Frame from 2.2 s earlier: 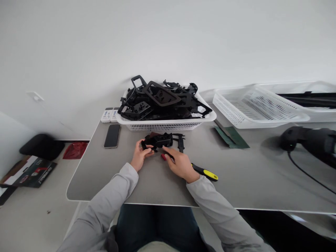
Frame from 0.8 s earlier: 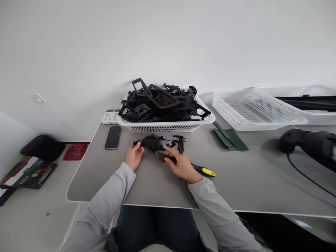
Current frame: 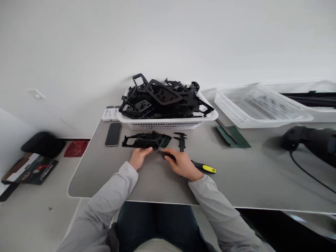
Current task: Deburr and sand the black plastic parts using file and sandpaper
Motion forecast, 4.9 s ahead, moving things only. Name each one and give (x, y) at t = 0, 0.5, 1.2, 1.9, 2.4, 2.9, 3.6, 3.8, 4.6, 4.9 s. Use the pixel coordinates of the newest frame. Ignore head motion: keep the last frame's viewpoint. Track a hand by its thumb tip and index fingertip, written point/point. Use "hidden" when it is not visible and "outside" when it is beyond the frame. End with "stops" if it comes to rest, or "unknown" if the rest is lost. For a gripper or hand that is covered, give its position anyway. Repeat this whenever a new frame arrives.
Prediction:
file with yellow and black handle: (186, 161) (187, 161) (185, 160) (185, 163) (187, 164) (182, 166) (172, 179) (173, 181) (174, 181) (177, 177)
left hand: (153, 148)/(152, 145) (153, 149)/(152, 145) (152, 148)/(150, 146) (153, 147)/(152, 145) (154, 148)/(152, 147) (146, 142)/(140, 139) (149, 145)/(145, 144) (149, 145)/(144, 144) (150, 145)/(143, 143) (150, 145)/(140, 143)
right hand: (166, 157)/(161, 150) (165, 156)/(160, 152) (165, 156)/(158, 149) (164, 155)/(158, 148) (164, 154)/(159, 147) (173, 141)/(170, 133) (157, 151)/(160, 153) (157, 153)/(160, 155) (158, 153)/(161, 154) (162, 150)/(165, 151)

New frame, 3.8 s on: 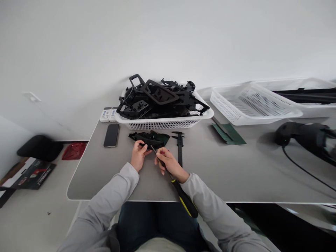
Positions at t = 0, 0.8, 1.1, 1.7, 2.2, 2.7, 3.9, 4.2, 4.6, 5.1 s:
right hand: (155, 153)/(159, 154) (157, 152)/(160, 153) (161, 150)/(164, 150) (156, 154)/(159, 152) (157, 154)/(160, 152) (161, 149)/(161, 143) (154, 154)/(156, 153) (152, 157)/(154, 155) stops

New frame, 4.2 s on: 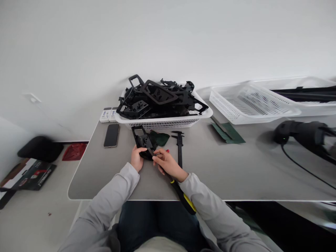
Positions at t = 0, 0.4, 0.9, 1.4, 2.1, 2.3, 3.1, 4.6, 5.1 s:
left hand: (146, 148)/(144, 144) (147, 148)/(144, 142) (146, 148)/(144, 145) (145, 147)/(143, 145) (146, 146)/(144, 140) (146, 146)/(142, 139) (148, 144)/(140, 139) (148, 143)/(138, 140) (149, 144)/(138, 141)
right hand: (152, 157)/(154, 155) (151, 158)/(153, 155) (151, 158)/(154, 154) (152, 157)/(154, 154) (158, 149)/(157, 148) (158, 149)/(158, 147) (160, 149)/(157, 147) (157, 152)/(157, 149) (159, 150)/(159, 147)

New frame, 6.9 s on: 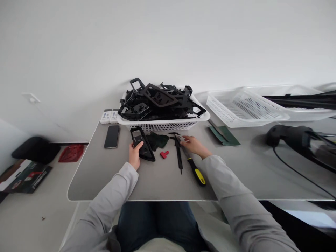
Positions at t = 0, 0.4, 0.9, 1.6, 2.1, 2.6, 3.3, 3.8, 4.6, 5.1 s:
black plastic frame part: (142, 143) (140, 143) (140, 143) (141, 143) (142, 144) (145, 146) (151, 152) (151, 162) (147, 173) (146, 176)
folded green and red-brown sandpaper: (161, 141) (161, 141) (162, 140) (162, 140) (165, 132) (154, 143) (166, 141) (159, 150) stops
left hand: (142, 142)/(137, 142) (140, 142)/(135, 141) (140, 142)/(135, 142) (140, 143)/(135, 142) (143, 143)/(136, 143) (147, 145)/(140, 144) (152, 150)/(149, 146) (146, 144)/(144, 140) (148, 145)/(142, 151) (150, 147)/(145, 152)
right hand: (181, 142)/(181, 137) (156, 152)/(152, 144) (157, 146)/(155, 138) (165, 138)/(165, 130) (171, 136)/(168, 132) (157, 143)/(151, 142) (164, 138)/(164, 139) (155, 146)/(157, 150) (155, 146)/(154, 146) (154, 146)/(154, 145)

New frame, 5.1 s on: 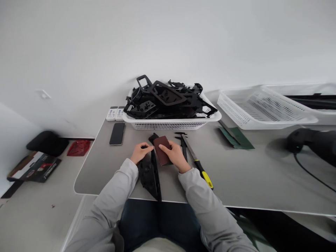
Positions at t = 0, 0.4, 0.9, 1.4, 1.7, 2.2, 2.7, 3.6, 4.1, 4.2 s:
folded green and red-brown sandpaper: (163, 150) (163, 151) (164, 152) (164, 154) (165, 151) (169, 144) (164, 143) (167, 145) stops
left hand: (155, 146)/(150, 150) (154, 143)/(149, 150) (153, 142)/(148, 149) (153, 142)/(148, 150) (156, 145)/(149, 151) (155, 145)/(148, 150) (159, 151)/(153, 150) (158, 157)/(156, 154) stops
right hand: (159, 145)/(159, 144) (160, 145)/(159, 144) (160, 147)/(158, 146) (160, 148)/(159, 149) (162, 145)/(161, 146) (167, 141)/(166, 139) (166, 145)/(159, 146) (166, 149)/(161, 153) (167, 148)/(161, 152) (167, 148)/(161, 150)

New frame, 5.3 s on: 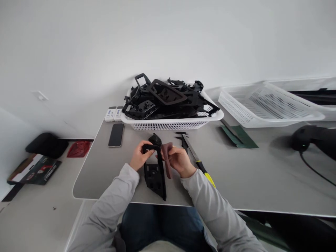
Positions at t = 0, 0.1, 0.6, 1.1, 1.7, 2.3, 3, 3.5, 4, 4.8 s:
black plastic frame part: (155, 173) (156, 173) (159, 174) (160, 176) (159, 176) (160, 176) (150, 177) (154, 179) (151, 179) (149, 178)
folded green and red-brown sandpaper: (166, 157) (167, 158) (166, 158) (166, 158) (166, 158) (169, 160) (168, 156) (167, 148) (167, 147) (172, 145)
left hand: (155, 150)/(151, 146) (155, 150)/(152, 147) (152, 147)/(151, 146) (151, 149)/(153, 148) (151, 148)/(145, 149) (152, 147)/(150, 146) (153, 146)/(153, 148) (156, 147)/(159, 152) (158, 148)/(158, 157) (157, 148)/(157, 152)
right hand: (169, 153)/(166, 152) (169, 154)/(166, 152) (166, 155)/(163, 150) (166, 155)/(163, 150) (167, 155)/(164, 151) (170, 157)/(169, 155) (170, 152)/(169, 148) (164, 151)/(157, 153) (166, 150)/(158, 151) (174, 147)/(166, 145)

